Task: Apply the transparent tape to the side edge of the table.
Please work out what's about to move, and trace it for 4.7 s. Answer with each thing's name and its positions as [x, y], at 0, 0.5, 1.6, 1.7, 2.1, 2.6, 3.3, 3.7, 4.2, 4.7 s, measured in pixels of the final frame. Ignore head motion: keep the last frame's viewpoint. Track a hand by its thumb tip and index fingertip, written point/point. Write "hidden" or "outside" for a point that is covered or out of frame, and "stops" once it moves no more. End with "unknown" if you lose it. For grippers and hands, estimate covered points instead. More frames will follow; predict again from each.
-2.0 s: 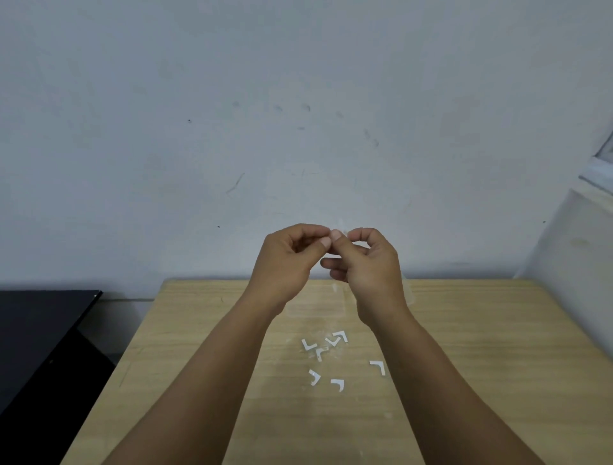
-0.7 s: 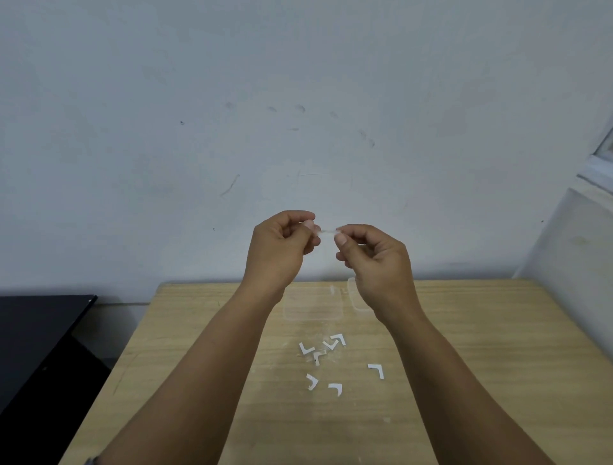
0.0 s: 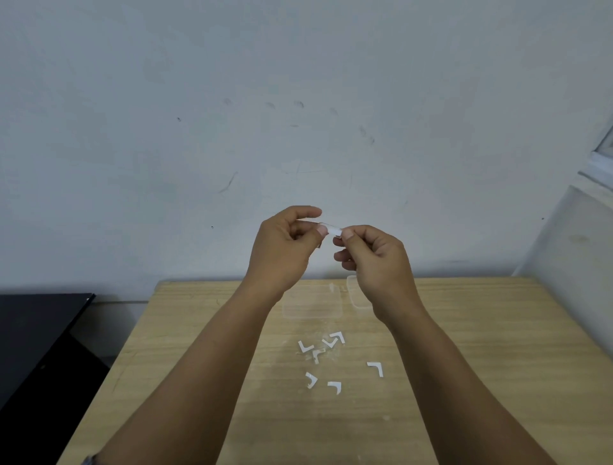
clear L-shaped adhesive corner guard: [333, 230] [334, 233] [336, 234] [336, 235] [344, 239] [345, 241] [339, 238] [340, 240] [339, 246] [343, 256]
left hand: [322, 225]/[324, 213] [324, 232]/[330, 225] [336, 242]/[337, 248] [338, 244]/[337, 243] [338, 244]/[341, 238] [337, 248]/[342, 243] [328, 236]/[334, 226] [332, 237]/[334, 236] [331, 244]/[332, 246] [328, 262]/[331, 264]
right hand: [349, 233]/[337, 239] [349, 233]/[337, 242] [348, 236]/[343, 224] [349, 234]/[345, 221] [350, 235]/[347, 225] [351, 235]/[343, 234] [343, 244]/[339, 234] [343, 244]/[337, 235] [347, 243]/[343, 234] [348, 256]/[342, 253]

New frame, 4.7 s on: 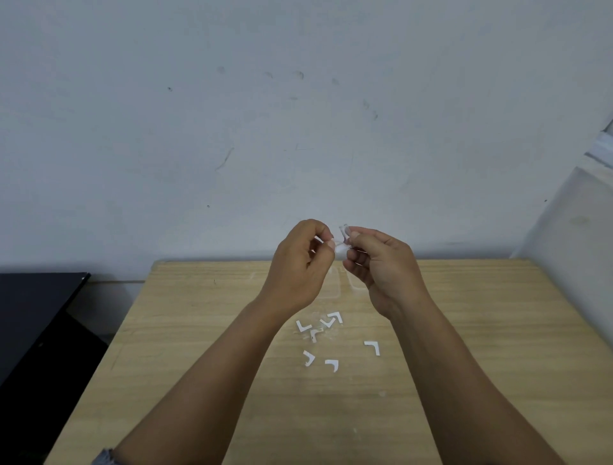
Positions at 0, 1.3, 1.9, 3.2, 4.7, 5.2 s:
clear L-shaped adhesive corner guard: [344, 235] [331, 333] [295, 368] outside outside outside
white backing paper strip: [336, 249] [306, 357] hidden [306, 357] stops
left hand: [328, 241]/[331, 243] [298, 348]/[296, 348] [290, 380]/[295, 371] outside outside outside
right hand: [349, 235]/[342, 232] [337, 328]/[331, 324] [295, 367]/[291, 358] outside outside outside

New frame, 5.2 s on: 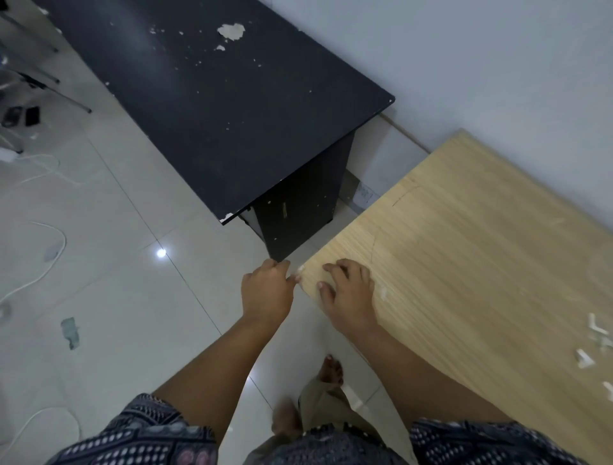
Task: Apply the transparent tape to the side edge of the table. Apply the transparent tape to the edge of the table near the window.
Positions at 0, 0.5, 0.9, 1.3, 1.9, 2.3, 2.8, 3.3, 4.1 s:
clear L-shaped adhesive corner guard: [300, 272] [299, 280] [299, 286] [299, 286] hidden hidden hidden hidden hidden
left hand: [296, 271]/[289, 262] [321, 295]/[309, 258] [394, 345]/[386, 297] [505, 389]/[505, 340] outside outside outside/[612, 347] outside outside
right hand: [323, 284]/[327, 270] [351, 295]/[367, 268] [423, 352]/[428, 327] [522, 401]/[535, 380] outside outside outside outside outside

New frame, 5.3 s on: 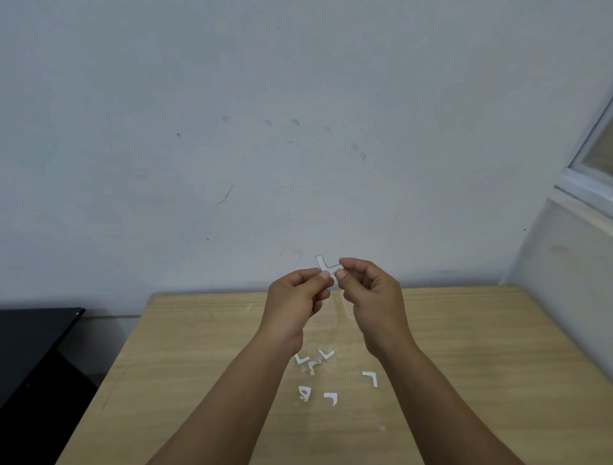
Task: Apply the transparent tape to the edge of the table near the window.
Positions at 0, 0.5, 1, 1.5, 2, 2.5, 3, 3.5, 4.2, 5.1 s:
clear L-shaped corner guard with white backing: [328, 268] [345, 271] [345, 263] [345, 265] [345, 266] [347, 264] [347, 261] [349, 264] [356, 258] [353, 254]
left hand: [327, 274]/[328, 274] [343, 268]/[350, 257] [342, 258]/[345, 248] [343, 257]/[345, 249] [341, 262]/[343, 261] [342, 258]/[343, 249] [346, 258]/[346, 255] [343, 256]/[344, 241] [351, 267]/[344, 234] [347, 253]/[349, 237]
right hand: [340, 272]/[339, 263] [354, 268]/[353, 262] [350, 266]/[348, 261] [352, 266]/[349, 263] [352, 267]/[349, 264] [357, 262]/[352, 260] [358, 262]/[352, 261] [362, 259]/[353, 256] [363, 257]/[364, 248] [362, 259]/[363, 255]

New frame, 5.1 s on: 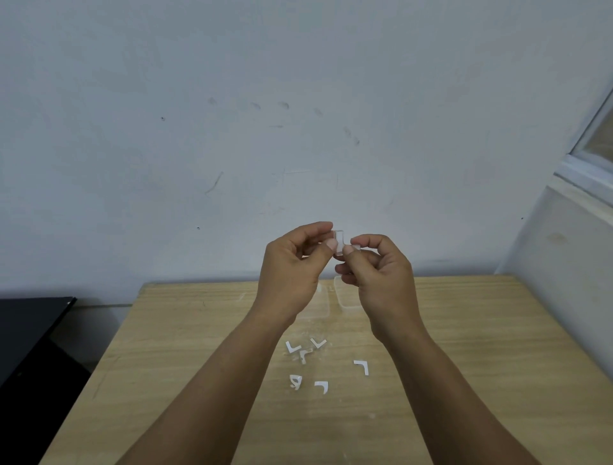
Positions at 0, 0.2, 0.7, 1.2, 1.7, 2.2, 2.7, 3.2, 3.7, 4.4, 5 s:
left hand: [332, 242]/[334, 225] [330, 243]/[335, 235] [335, 245]/[343, 242] [328, 244]/[335, 237] [330, 244]/[341, 238] [330, 245]/[340, 239] [331, 244]/[340, 238] [333, 244]/[341, 239] [333, 246]/[344, 239] stops

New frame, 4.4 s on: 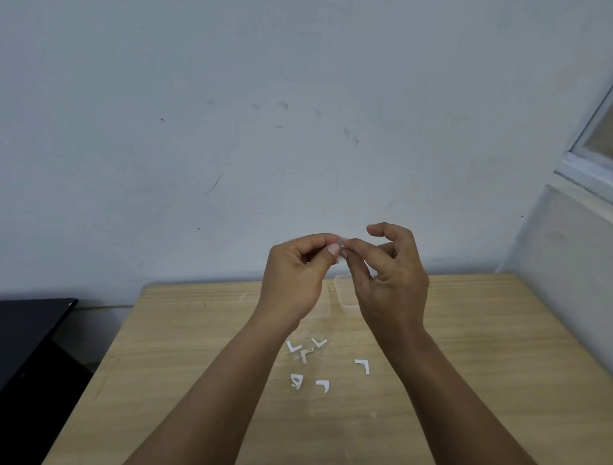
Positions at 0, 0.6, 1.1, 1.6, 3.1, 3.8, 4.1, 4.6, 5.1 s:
clear L-shaped corner guard with white backing: [343, 246] [344, 246] [344, 247] [343, 250] [335, 257] [341, 255] [337, 256] stops
left hand: [334, 245]/[345, 237] [335, 246]/[345, 239] [333, 246]/[342, 239] [335, 249]/[343, 243] [329, 245]/[322, 229] [335, 260]/[338, 246] [328, 252]/[333, 242] stops
right hand: [348, 246]/[346, 241] [352, 247]/[347, 248] [349, 249]/[348, 236] [349, 249]/[346, 247] [339, 272]/[345, 246] [345, 256]/[344, 255] [346, 256]/[340, 251] [341, 261]/[335, 257] [339, 260]/[342, 242]

